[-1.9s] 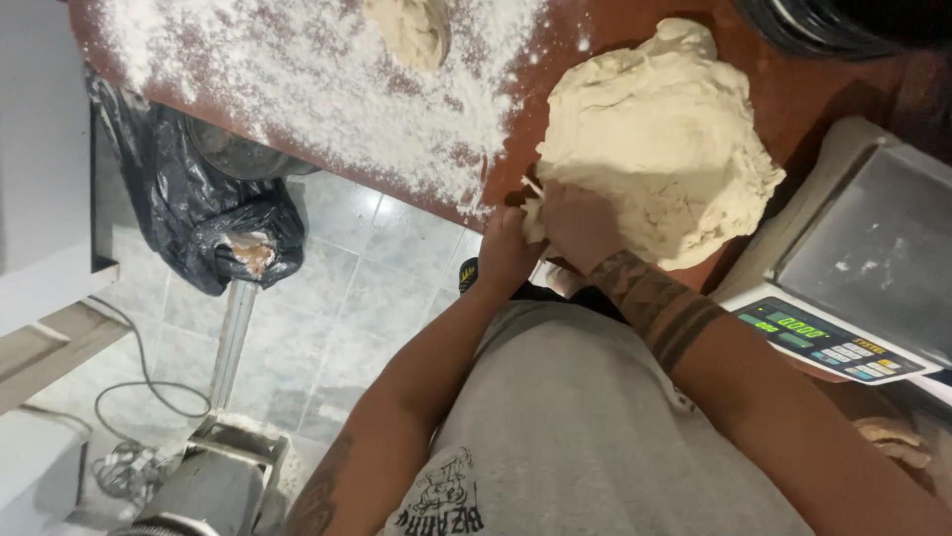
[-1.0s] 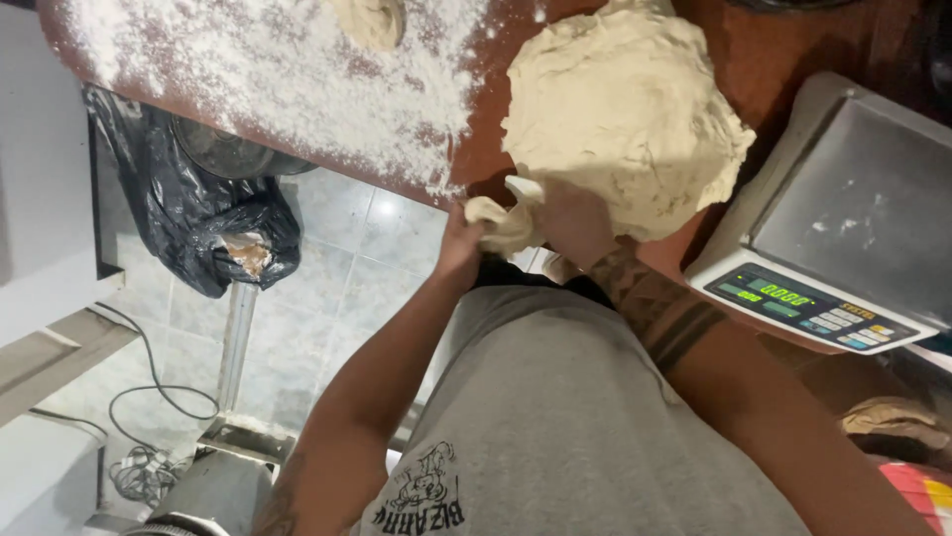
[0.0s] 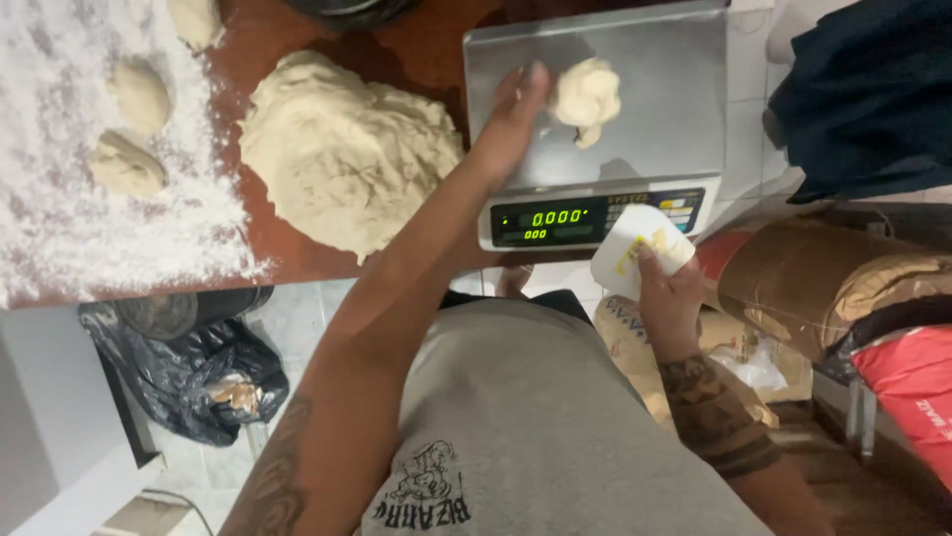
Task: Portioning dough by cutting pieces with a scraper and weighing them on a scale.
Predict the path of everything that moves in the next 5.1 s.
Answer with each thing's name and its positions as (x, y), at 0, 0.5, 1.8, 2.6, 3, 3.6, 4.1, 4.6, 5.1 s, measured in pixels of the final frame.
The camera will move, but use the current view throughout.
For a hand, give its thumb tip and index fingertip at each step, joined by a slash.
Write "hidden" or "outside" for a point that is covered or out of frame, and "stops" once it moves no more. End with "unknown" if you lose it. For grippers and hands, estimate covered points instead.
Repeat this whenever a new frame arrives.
white plastic dough scraper: (641, 250) (653, 220) (728, 210) (688, 200) (631, 177) (659, 187) (691, 218) (561, 139) (547, 130)
small dough scrap: hidden hidden hidden hidden (357, 187) (507, 138) (544, 136) (521, 141) (494, 157)
left hand: (536, 71)/(518, 69) (478, 158)/(465, 136) (498, 129)/(487, 109) (438, 227)/(435, 214) (369, 195)/(353, 183) (478, 131)/(487, 135) (538, 152)/(535, 125) (530, 152)/(511, 116) (492, 169)/(480, 163)
right hand: (645, 249)/(652, 242) (649, 216)/(663, 219) (739, 203)/(743, 207) (701, 197)/(709, 177) (641, 177)/(651, 160) (665, 181)/(674, 178) (691, 216)/(697, 219) (556, 142)/(585, 142) (549, 126)/(560, 101)

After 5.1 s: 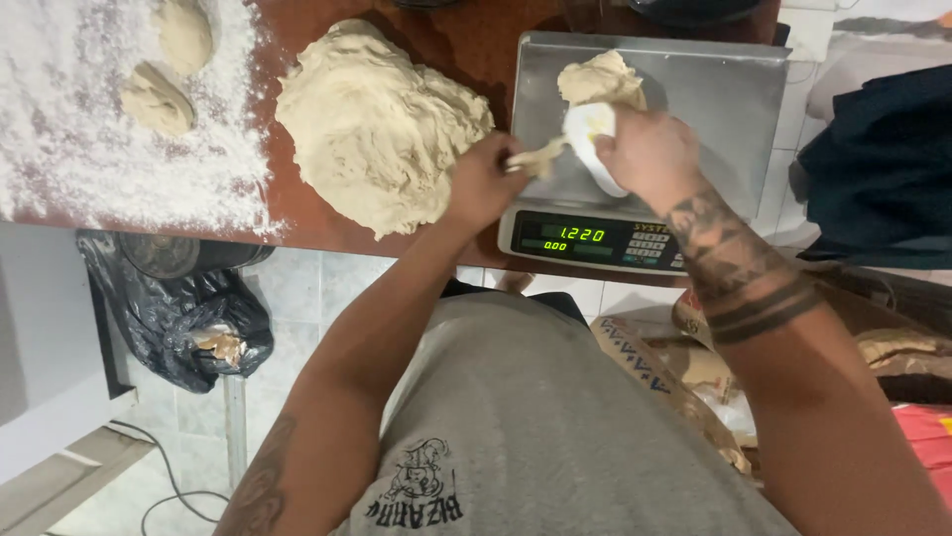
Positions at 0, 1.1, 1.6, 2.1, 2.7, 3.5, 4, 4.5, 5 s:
white plastic dough scraper: (593, 141) (715, 150) (763, 198) (772, 199) (730, 202) (562, 139) (632, 144) (692, 171) (776, 190)
small dough scrap: (535, 158) (390, 160) (402, 153) (369, 153) (446, 156) (548, 159) (416, 145) hidden hidden
left hand: (531, 170)/(520, 162) (406, 158)/(395, 157) (417, 165)/(391, 130) (374, 165)/(368, 149) (444, 161)/(446, 143) (546, 162)/(547, 148) (409, 156)/(422, 142) (437, 177)/(425, 147) (411, 170)/(416, 151)
right hand: (597, 138)/(612, 114) (713, 140)/(733, 143) (777, 196)/(765, 184) (784, 198)/(777, 186) (743, 200)/(751, 179) (563, 150)/(587, 151) (633, 127)/(648, 140) (690, 159)/(707, 159) (784, 183)/(787, 171)

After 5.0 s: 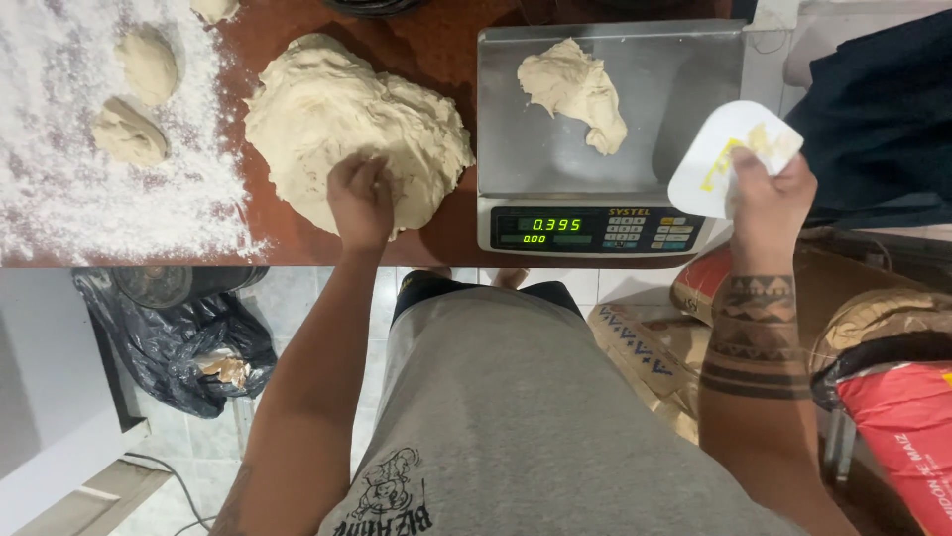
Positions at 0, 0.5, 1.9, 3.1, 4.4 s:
white plastic dough scraper: (733, 158) (760, 174) (671, 201) (320, 217) (221, 151)
dough portion: (574, 88) (574, 88) (325, 168) (160, 204) (160, 204)
left hand: (376, 177)/(379, 157) (367, 168)/(355, 150) (267, 135)/(313, 115) (284, 143)/(251, 76) (266, 217)/(252, 201)
right hand: (739, 150)/(742, 137) (775, 174)/(777, 163) (677, 198)/(685, 177) (323, 213)/(335, 217) (227, 166)/(236, 145)

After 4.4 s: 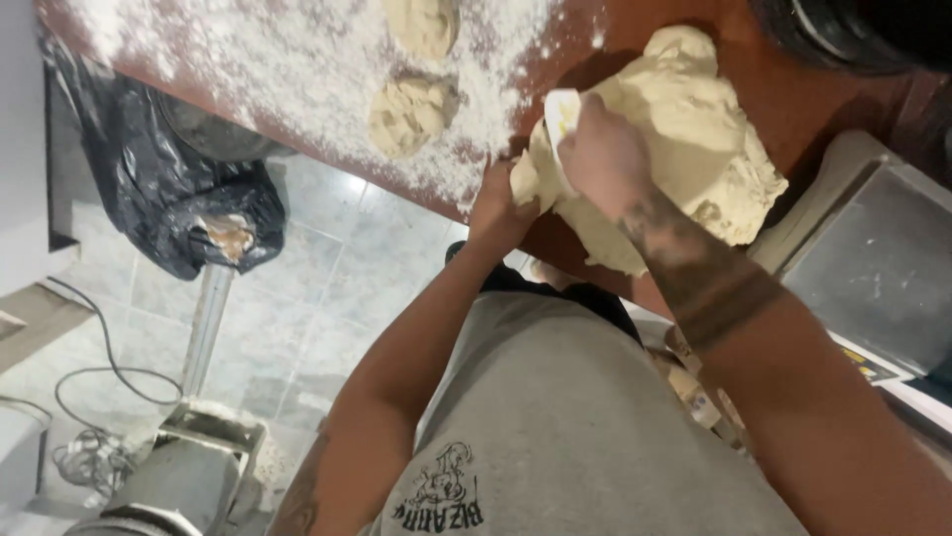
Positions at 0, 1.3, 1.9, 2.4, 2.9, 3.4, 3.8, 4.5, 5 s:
white plastic dough scraper: (562, 122) (590, 189) (787, 357) (820, 426) (880, 427) (901, 406) (894, 387) (894, 393) (893, 414)
dough portion: (533, 176) (500, 208) (758, 224) (925, 272) (934, 255) stops
small dough scrap: hidden hidden hidden hidden hidden hidden (695, 203) (895, 276) (902, 300)
left hand: (535, 199)/(517, 167) (519, 232)/(478, 190) (826, 296)/(827, 225) (939, 316)/outside (943, 284)/(949, 302) (754, 239)/(758, 238) (717, 207)/(690, 199) (879, 310)/(900, 272) (893, 291)/(942, 283)
right hand: (563, 144)/(585, 125) (584, 192)/(617, 165) (787, 363)/(806, 363) (825, 441)/(824, 436) (888, 440)/(890, 429) (909, 414)/(911, 414) (895, 393)/(910, 393) (906, 405)/(909, 390) (907, 427)/(906, 412)

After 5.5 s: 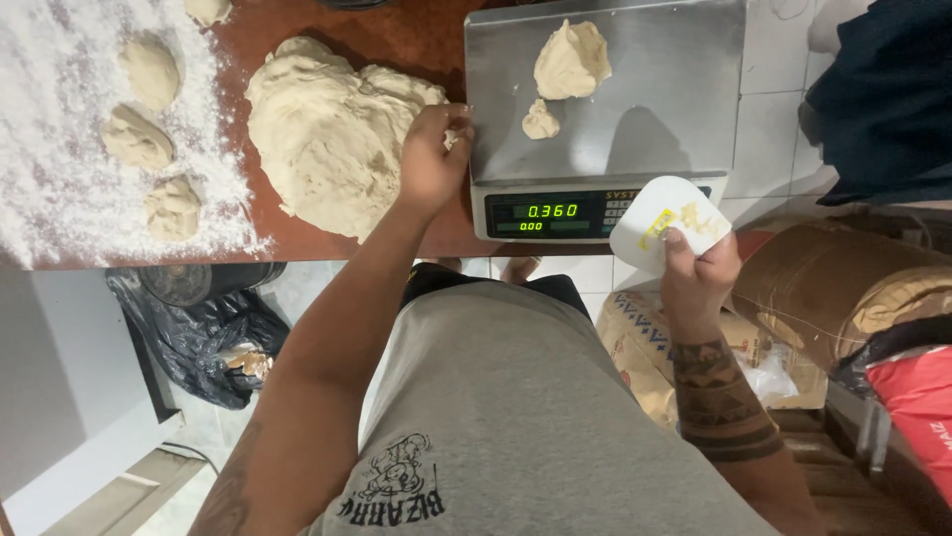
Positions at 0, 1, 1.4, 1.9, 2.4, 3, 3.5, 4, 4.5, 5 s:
white plastic dough scraper: (668, 223) (680, 250) (683, 259) (587, 214) (421, 201) (333, 207) (305, 214) (232, 136) (218, 133) (282, 163)
dough portion: (571, 61) (586, 60) (594, 58) (340, 124) (135, 209) (94, 206) stops
dough portion: hidden hidden hidden hidden hidden hidden hidden (277, 158) (293, 186) (276, 184)
left hand: (466, 131)/(466, 111) (565, 64)/(588, 38) (602, 64)/(591, 28) (290, 103)/(319, 94) (132, 207)/(128, 196) (220, 161)/(178, 114) (282, 133)/(251, 79) (261, 165)/(255, 148) (284, 210)/(265, 194) (266, 210)/(240, 155)
right hand: (668, 226)/(688, 230) (686, 256)/(702, 245) (689, 265)/(709, 253) (591, 218)/(608, 207) (421, 203)/(437, 190) (325, 213)/(351, 206) (270, 211)/(337, 197) (247, 155)/(245, 121) (221, 154)/(224, 130) (287, 178)/(296, 143)

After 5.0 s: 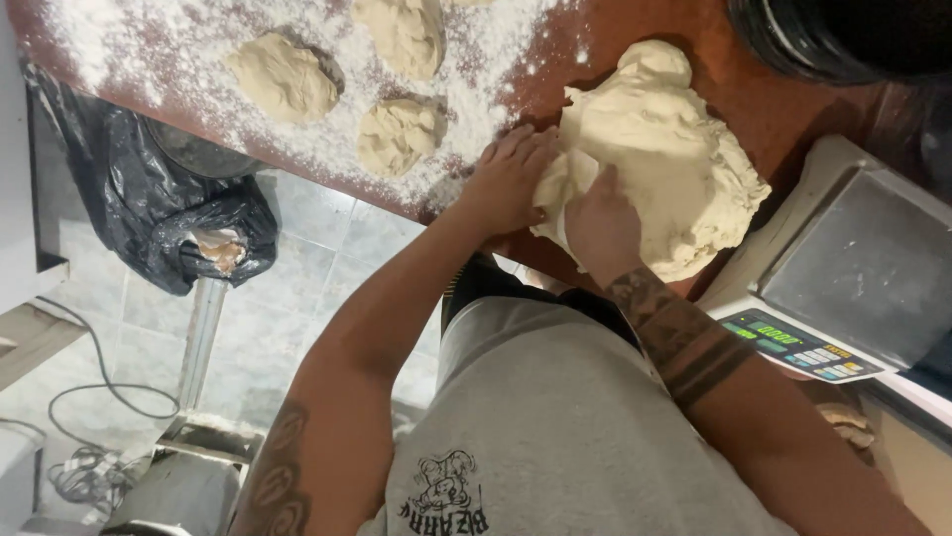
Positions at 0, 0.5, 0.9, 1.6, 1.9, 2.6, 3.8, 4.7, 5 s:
white plastic dough scraper: (582, 176) (563, 176) (527, 197) (740, 307) (845, 410) (878, 427) (933, 319) (945, 349) outside
dough portion: (550, 186) (517, 210) (518, 227) (613, 232) (868, 296) (872, 256) stops
left hand: (546, 222)/(558, 150) (521, 252)/(499, 207) (525, 234)/(517, 218) (640, 244)/(603, 188) (895, 330)/(921, 270) outside (849, 298)/(895, 246) (683, 282)/(675, 242) (667, 225)/(648, 208)
right hand: (581, 197)/(616, 167) (569, 179)/(597, 148) (532, 226)/(547, 192) (741, 304)/(756, 291) (847, 411)/(860, 407) (892, 439)/(881, 418) (945, 330)/outside outside outside

